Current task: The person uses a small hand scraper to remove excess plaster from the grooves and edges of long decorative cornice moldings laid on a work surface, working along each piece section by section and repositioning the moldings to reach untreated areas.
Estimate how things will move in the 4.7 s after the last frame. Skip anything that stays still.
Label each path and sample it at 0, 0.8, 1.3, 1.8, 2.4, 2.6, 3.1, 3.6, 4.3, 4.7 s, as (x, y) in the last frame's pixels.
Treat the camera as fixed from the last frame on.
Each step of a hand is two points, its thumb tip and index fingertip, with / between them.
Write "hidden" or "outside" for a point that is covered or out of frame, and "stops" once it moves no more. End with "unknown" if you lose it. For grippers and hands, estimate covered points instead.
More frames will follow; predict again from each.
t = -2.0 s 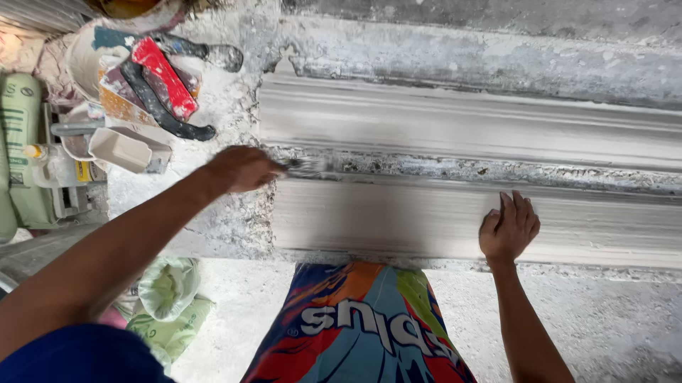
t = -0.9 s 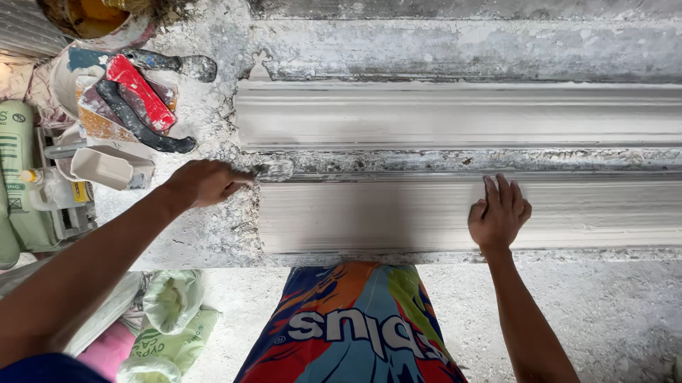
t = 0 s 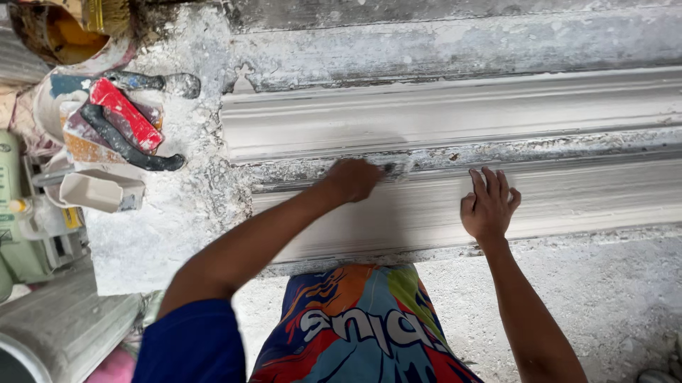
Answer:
small metal hand scraper: (391, 168) (350, 178) (316, 186) (295, 188) (333, 185) (394, 178) (329, 181) (415, 168) (471, 163) (346, 173)
left hand: (362, 184)/(370, 182) (333, 184)/(343, 173) (295, 189)/(311, 177) (265, 191)/(288, 178) (307, 186)/(323, 178) (374, 187)/(370, 187) (316, 191)/(327, 178) (398, 183)/(399, 174) (453, 173)/(446, 171) (339, 183)/(331, 176)
right hand: (473, 197)/(475, 173) (471, 195)/(473, 173) (469, 196)/(471, 175) (490, 194)/(500, 173) (490, 196)/(496, 175) (492, 198)/(499, 180) (497, 204)/(500, 190) (499, 199)/(502, 186) (502, 199)/(504, 185) (496, 203)/(500, 188)

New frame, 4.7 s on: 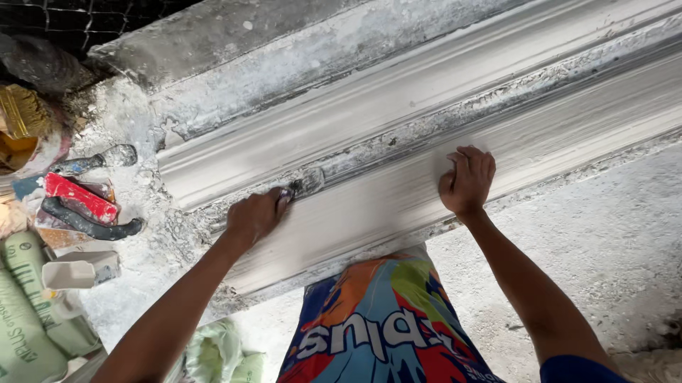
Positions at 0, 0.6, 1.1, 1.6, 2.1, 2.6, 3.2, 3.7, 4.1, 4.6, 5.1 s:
small metal hand scraper: (298, 186) (377, 153) (349, 175) (326, 187) (474, 131) (462, 136) (357, 166) (512, 101) (455, 124) (506, 111) (579, 82)
left hand: (292, 198)/(288, 193) (370, 166)/(361, 160) (325, 189)/(341, 172) (296, 198)/(315, 180) (455, 141)/(451, 142) (448, 145)/(450, 143) (349, 182)/(342, 181) (506, 113)/(489, 116) (448, 137)/(434, 134) (490, 130)/(497, 107) (578, 88)/(565, 90)
right hand: (454, 170)/(452, 155) (499, 148)/(505, 130) (531, 136)/(535, 119) (535, 138)/(539, 121) (541, 144)/(542, 124) (538, 144)/(542, 125) (538, 145)/(538, 125) (541, 137)/(544, 117) (530, 143)/(536, 125) (631, 99)/(636, 83) (649, 88)/(649, 73)

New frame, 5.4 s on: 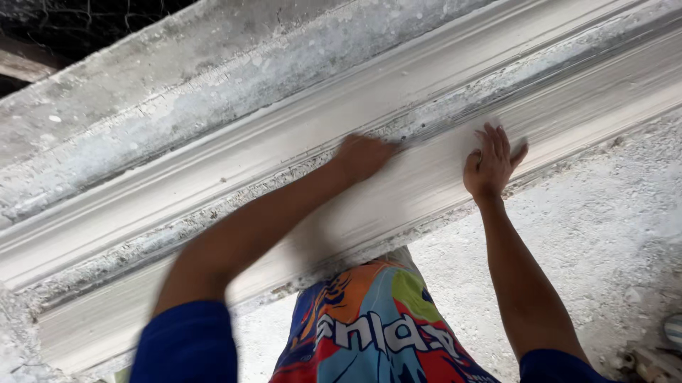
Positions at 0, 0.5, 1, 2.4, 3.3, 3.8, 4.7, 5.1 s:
small metal hand scraper: (402, 146) (378, 160) (330, 183) (407, 132) (512, 85) (384, 154) (423, 143) (522, 96)
left hand: (389, 153)/(393, 150) (357, 168)/(370, 161) (296, 197)/(317, 180) (394, 145)/(389, 142) (498, 94)/(491, 91) (376, 171)/(375, 151) (392, 157)/(409, 142) (503, 109)/(497, 109)
right hand: (479, 147)/(477, 129) (482, 152)/(482, 136) (481, 154)/(480, 140) (483, 148)/(482, 132) (462, 161)/(473, 138) (572, 99)/(573, 84) (589, 102)/(595, 86) (598, 98)/(599, 85)

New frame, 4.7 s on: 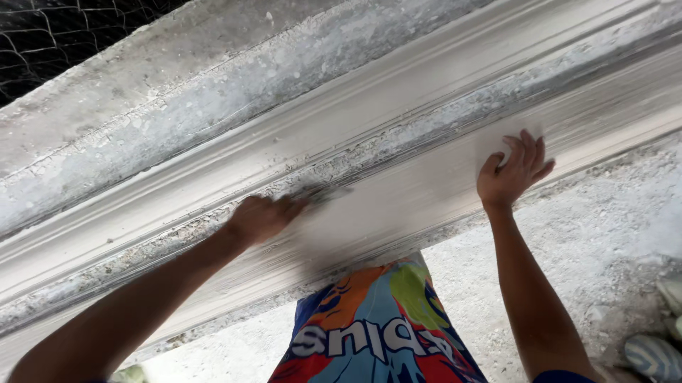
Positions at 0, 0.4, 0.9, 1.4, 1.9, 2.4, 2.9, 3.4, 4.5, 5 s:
small metal hand scraper: (322, 196) (426, 147) (409, 156) (417, 149) (506, 112) (392, 166) (448, 134) (383, 150) (481, 119) (507, 111)
left hand: (288, 212)/(307, 195) (405, 161)/(404, 159) (391, 170)/(397, 160) (389, 162)/(405, 150) (476, 122)/(482, 113) (357, 176)/(381, 163) (435, 151)/(441, 131) (373, 162)/(364, 157) (455, 139)/(466, 117) (475, 127)/(470, 131)
right hand: (499, 154)/(505, 138) (505, 152)/(507, 138) (500, 157)/(506, 144) (498, 161)/(500, 146) (480, 168)/(495, 145) (613, 98)/(621, 83) (609, 90)/(615, 72) (613, 79)/(623, 59) (623, 101)/(619, 83) (621, 102)/(635, 74)

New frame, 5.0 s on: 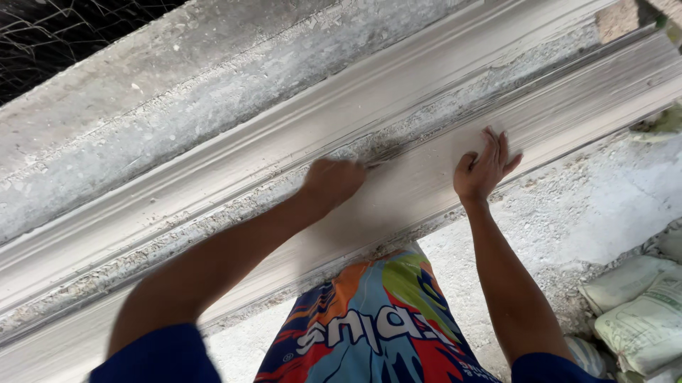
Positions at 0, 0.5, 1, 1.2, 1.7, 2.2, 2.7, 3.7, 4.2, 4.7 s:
small metal hand scraper: (376, 162) (316, 190) (441, 129) (382, 154) (439, 125) (324, 183) (402, 144) (431, 140) (414, 146) (480, 110)
left hand: (349, 177)/(347, 179) (292, 211)/(301, 191) (421, 142)/(418, 140) (357, 173)/(370, 158) (410, 139)/(416, 131) (300, 195)/(318, 179) (374, 162)/(386, 145) (415, 158)/(414, 150) (380, 162)/(400, 144) (455, 120)/(468, 109)
right hand: (476, 151)/(484, 126) (475, 146)/(479, 124) (476, 149)/(484, 123) (476, 148)/(486, 122) (457, 155)/(482, 129) (562, 82)/(579, 65) (567, 89)/(573, 72) (579, 87)/(584, 73) (583, 89)/(592, 72) (583, 89)/(593, 71)

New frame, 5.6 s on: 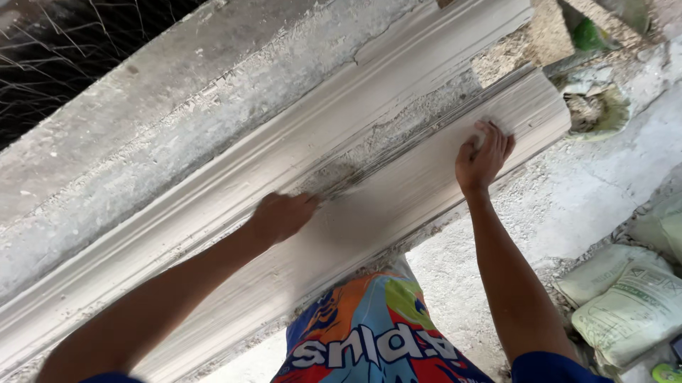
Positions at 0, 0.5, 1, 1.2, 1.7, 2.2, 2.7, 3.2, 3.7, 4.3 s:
small metal hand scraper: (331, 194) (441, 118) (375, 151) (436, 111) (347, 161) (431, 115) (494, 77) (401, 150) (453, 109) (515, 72)
left hand: (307, 213)/(319, 194) (425, 135)/(416, 141) (360, 172)/(363, 173) (429, 122)/(430, 122) (336, 183)/(340, 175) (428, 128)/(429, 127) (487, 94)/(477, 111) (377, 176)/(384, 155) (433, 130)/(430, 125) (493, 87)/(485, 91)
right hand: (473, 132)/(478, 117) (476, 129)/(481, 111) (468, 131)/(473, 114) (463, 134)/(466, 116) (543, 83)/(548, 65) (539, 91)/(543, 75) (539, 100)/(543, 80) (536, 98)/(541, 80) (537, 94)/(541, 82) (536, 95)/(542, 86)

